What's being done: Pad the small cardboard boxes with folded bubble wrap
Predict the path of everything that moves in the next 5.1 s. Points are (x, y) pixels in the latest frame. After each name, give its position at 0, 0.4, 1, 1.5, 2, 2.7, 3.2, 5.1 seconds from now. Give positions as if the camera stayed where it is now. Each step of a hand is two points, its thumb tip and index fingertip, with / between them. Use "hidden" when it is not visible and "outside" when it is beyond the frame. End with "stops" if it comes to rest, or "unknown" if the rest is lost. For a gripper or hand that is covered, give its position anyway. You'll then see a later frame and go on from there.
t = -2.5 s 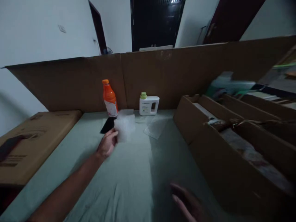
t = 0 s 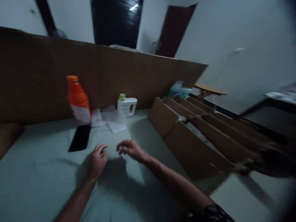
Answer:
folded bubble wrap piece: hidden hidden hidden (188, 147) (112, 121) (161, 117) (112, 117) (112, 118)
left hand: (108, 151)/(110, 147) (108, 151)/(109, 149) (159, 163)/(156, 160) (201, 151)/(189, 147) (120, 124)/(112, 116) (172, 119)/(174, 105) (128, 125)/(124, 120) (237, 120)/(216, 102)
right hand: (120, 148)/(120, 150) (252, 165)/(238, 163) (199, 149)/(195, 148) (230, 159)/(212, 145) (182, 121)/(180, 119) (203, 104)/(195, 102) (184, 112)/(184, 110) (228, 125)/(226, 125)

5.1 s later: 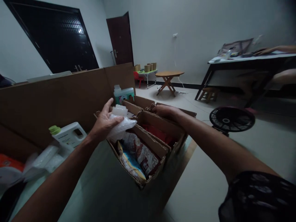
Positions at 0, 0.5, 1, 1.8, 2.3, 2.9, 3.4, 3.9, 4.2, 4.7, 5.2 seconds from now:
bunch of bubble wrap pieces: (121, 122) (118, 124) (119, 124) (61, 147) (114, 117) (113, 122) outside (8, 160) (25, 163) (26, 166) (33, 164)
left hand: (124, 117)/(116, 102) (127, 118)/(124, 114) (127, 117)/(125, 112) (63, 138)/(63, 125) (113, 106)/(111, 101) (114, 112)/(109, 103) (30, 190)/(54, 152) (23, 157)/(11, 153) (42, 165)/(37, 155) (49, 167)/(40, 159) (13, 197)/(7, 189)
right hand: (153, 112)/(152, 113) (155, 107)/(157, 107) (157, 101)/(157, 101) unknown

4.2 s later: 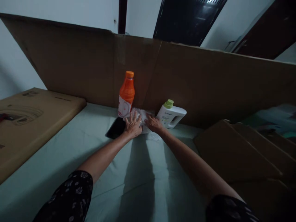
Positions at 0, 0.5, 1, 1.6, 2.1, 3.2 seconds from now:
bunch of bubble wrap pieces: (142, 120) (141, 122) (145, 124) (147, 126) (153, 131) (153, 131)
left hand: (141, 127)/(140, 116) (141, 131)/(139, 120) (120, 131)/(119, 123) (123, 138)/(122, 127) (130, 159)/(130, 146) (128, 159)/(127, 149)
right hand: (145, 121)/(146, 115) (142, 119)/(142, 112) (135, 124)/(136, 117) (134, 124)/(135, 117) (142, 147)/(140, 140) (143, 204)/(142, 190)

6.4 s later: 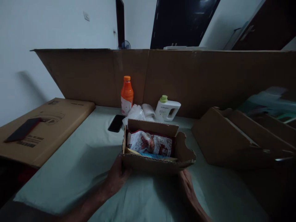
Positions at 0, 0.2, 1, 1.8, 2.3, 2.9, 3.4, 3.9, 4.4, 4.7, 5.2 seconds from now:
small cardboard box with snack packets: (153, 151) (154, 150) (153, 150) (153, 150) (150, 138) (148, 138) (148, 138) (149, 140) (149, 131) stops
long bubble wrap strip: (134, 114) (134, 114) (100, 142) (99, 194) (100, 186) (103, 186) (112, 217) (140, 210) (149, 198) (140, 213) (140, 215)
left hand: (129, 167)/(129, 157) (119, 149)/(122, 140) (98, 156)/(99, 155) (104, 190)/(108, 168) (133, 153)/(132, 139) (70, 179)/(68, 168) (81, 179)/(83, 174) (125, 161)/(128, 159) (124, 155)/(127, 153) (122, 165)/(132, 151) (133, 162)/(145, 149)
right hand: (176, 163)/(169, 165) (178, 166)/(172, 163) (171, 162)/(170, 166) (180, 186)/(179, 173) (163, 159)/(165, 155) (149, 179)/(148, 172) (148, 204)/(144, 205) unknown

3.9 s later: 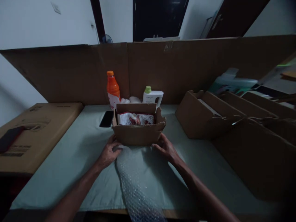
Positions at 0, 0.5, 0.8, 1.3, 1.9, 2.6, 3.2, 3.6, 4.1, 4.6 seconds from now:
small cardboard box with snack packets: (137, 126) (137, 118) stops
long bubble wrap strip: (136, 185) (143, 173) (136, 186) (137, 188) (136, 186) (133, 175) (131, 168) (135, 175) (133, 183) (142, 189)
left hand: (119, 149)/(122, 148) (117, 145)/(120, 142) (116, 152)/(123, 139) (125, 148)/(135, 135) (127, 205)/(131, 182) (127, 195)/(126, 175) (125, 187)/(125, 174) (125, 183)/(126, 172) (125, 190)/(127, 175) (142, 201)/(141, 188)

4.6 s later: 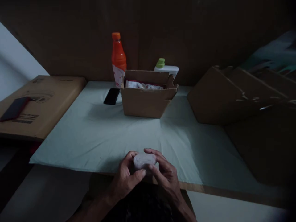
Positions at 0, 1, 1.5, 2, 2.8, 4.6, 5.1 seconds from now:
small cardboard box with snack packets: (146, 96) (146, 96) (146, 96) (146, 96) (146, 96) (139, 117) (95, 91)
long bubble wrap strip: (145, 162) (170, 129) (144, 88) (142, 99) (144, 95) (134, 119) hidden
left hand: (146, 171)/(145, 160) (152, 130)/(152, 129) (155, 134)/(155, 134) (157, 136)/(156, 135) (154, 128)/(157, 130) unknown
right hand: (149, 163)/(144, 157) (172, 132)/(169, 135) (150, 86)/(148, 86) (148, 95)/(144, 95) (149, 91)/(152, 88) (150, 129)/(153, 123) (109, 117)/(106, 104)

